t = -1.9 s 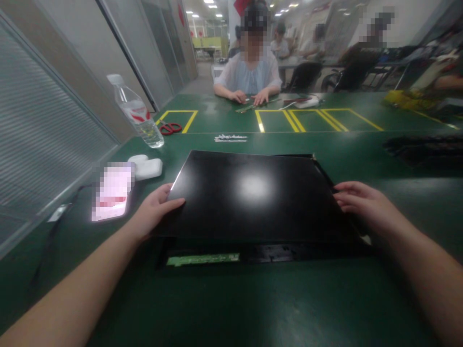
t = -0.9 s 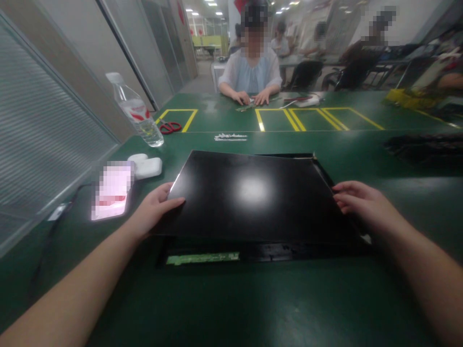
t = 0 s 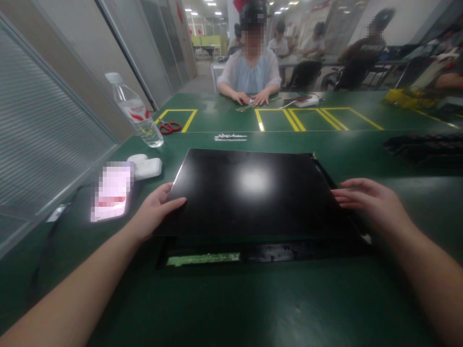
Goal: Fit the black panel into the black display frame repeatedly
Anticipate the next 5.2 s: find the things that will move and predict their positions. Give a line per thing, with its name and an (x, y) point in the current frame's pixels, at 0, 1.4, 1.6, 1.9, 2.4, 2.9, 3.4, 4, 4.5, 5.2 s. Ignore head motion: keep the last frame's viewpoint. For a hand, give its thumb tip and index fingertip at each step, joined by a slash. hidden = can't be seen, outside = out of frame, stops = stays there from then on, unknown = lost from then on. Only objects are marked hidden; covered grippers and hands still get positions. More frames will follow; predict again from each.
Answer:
left hand: (192, 201)/(187, 186) (194, 202)/(192, 180) (195, 202)/(193, 180) (195, 201)/(194, 182) (194, 200)/(194, 183) (190, 199)/(192, 182) (194, 199)/(196, 181) (194, 199)/(197, 180) (195, 200)/(193, 185) (194, 200)/(192, 186)

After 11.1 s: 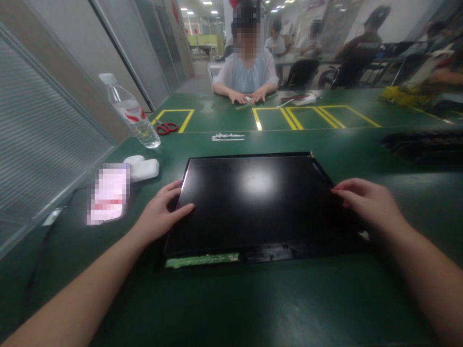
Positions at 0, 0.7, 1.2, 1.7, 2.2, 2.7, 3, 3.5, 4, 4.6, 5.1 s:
right hand: (332, 191)/(335, 192) (333, 192)/(334, 192) (334, 192)/(334, 192) (334, 192)/(334, 192) (333, 191)/(334, 192) (329, 201)/(330, 192) (331, 230)/(318, 192) (332, 232)/(317, 193) stops

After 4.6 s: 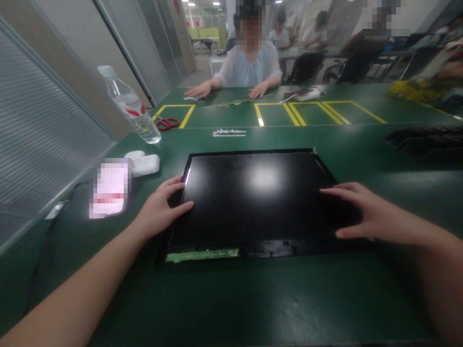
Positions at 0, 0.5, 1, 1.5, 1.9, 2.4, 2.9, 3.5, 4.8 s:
left hand: (194, 202)/(189, 188) (194, 203)/(188, 189) (194, 203)/(188, 187) (191, 203)/(187, 187) (188, 234)/(199, 199) (186, 243)/(203, 208) (187, 241)/(207, 212) (187, 240)/(209, 215) (186, 195)/(179, 184)
right hand: (334, 228)/(319, 192) (333, 228)/(320, 194) (333, 228)/(320, 196) (330, 204)/(326, 192) (329, 198)/(327, 192) (329, 198)/(327, 192) (327, 199)/(323, 184) (326, 204)/(316, 192) (340, 188)/(339, 182)

